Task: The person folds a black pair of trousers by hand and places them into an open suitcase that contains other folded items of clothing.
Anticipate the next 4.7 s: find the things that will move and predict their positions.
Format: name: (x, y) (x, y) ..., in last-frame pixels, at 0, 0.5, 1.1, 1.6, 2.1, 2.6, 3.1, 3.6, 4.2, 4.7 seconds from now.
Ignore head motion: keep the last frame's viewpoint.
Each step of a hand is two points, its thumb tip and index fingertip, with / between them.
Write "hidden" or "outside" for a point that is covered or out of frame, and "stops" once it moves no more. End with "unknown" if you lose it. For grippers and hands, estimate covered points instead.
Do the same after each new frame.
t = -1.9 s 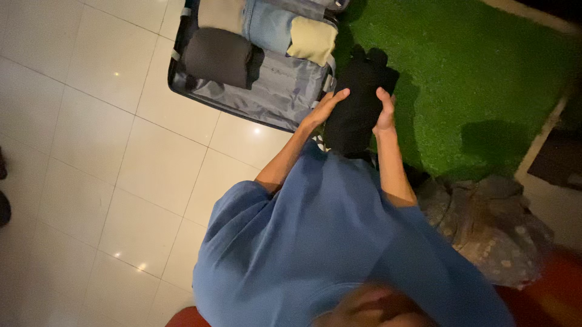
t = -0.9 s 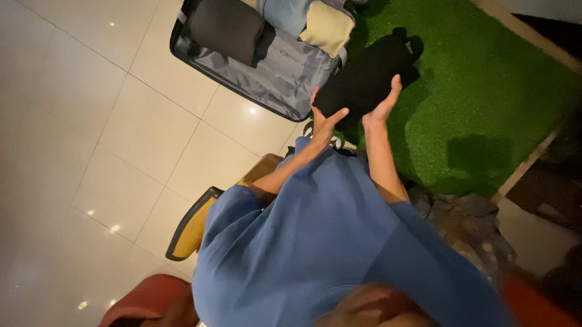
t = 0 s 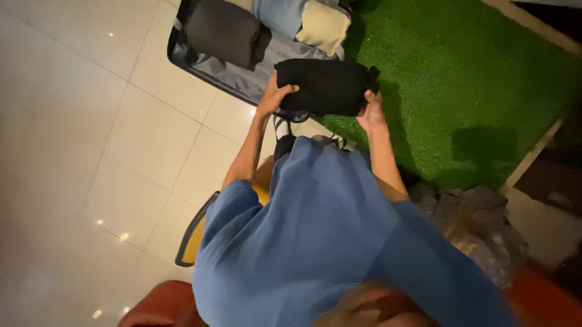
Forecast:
folded black trousers: (326, 87) (295, 64) (302, 58) (302, 56) (299, 54) stops
left hand: (294, 87)/(291, 69) (272, 57)/(270, 42) (285, 57)/(272, 31) (296, 57)/(294, 32) (306, 68)/(308, 41) (281, 45)/(270, 18) (279, 49)/(269, 21) (259, 40)/(250, 10) (257, 39)/(253, 13) (294, 45)/(289, 19)
right hand: (367, 93)/(360, 78) (322, 70)/(328, 65) (331, 66)/(336, 76) (330, 63)/(345, 72) (321, 63)/(344, 54) (305, 73)/(346, 51) (292, 86)/(311, 46) (297, 87)/(311, 44) (294, 87)/(310, 49) (290, 83)/(313, 46)

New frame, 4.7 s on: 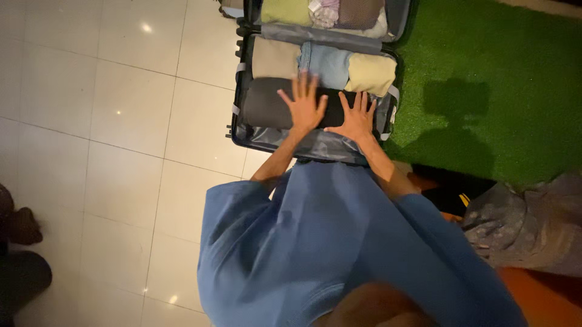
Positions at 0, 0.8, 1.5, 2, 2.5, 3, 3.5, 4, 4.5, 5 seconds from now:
left hand: (324, 97)/(314, 76) (329, 91)/(323, 71) (328, 91)/(321, 70) (325, 71)/(320, 64) (320, 52)/(318, 45) (318, 51)/(306, 29) (317, 50)/(308, 28) (318, 47)/(313, 27) stops
right hand: (326, 131)/(342, 93) (336, 99)/(351, 75) (336, 98)/(348, 76) (337, 99)/(350, 77) (336, 98)/(347, 76) (335, 104)/(347, 83) (320, 79)/(320, 51) (325, 81)/(330, 55) (338, 78)/(349, 51) (318, 82)/(328, 56)

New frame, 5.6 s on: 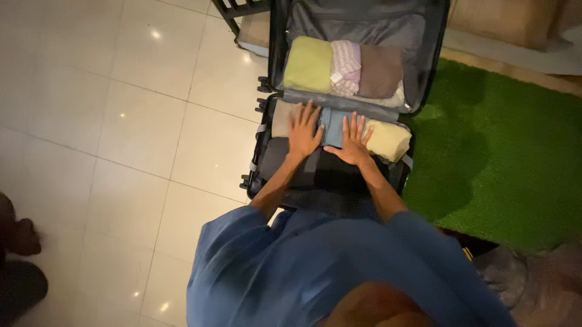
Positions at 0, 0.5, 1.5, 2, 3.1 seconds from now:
left hand: (322, 126)/(317, 107) (316, 140)/(306, 118) (307, 142)/(302, 123) (285, 154)/(282, 137) (279, 150)/(272, 139)
right hand: (325, 149)/(347, 116) (323, 148)/(346, 116) (319, 142)/(328, 121) (319, 142)/(330, 121) (311, 168)/(325, 146)

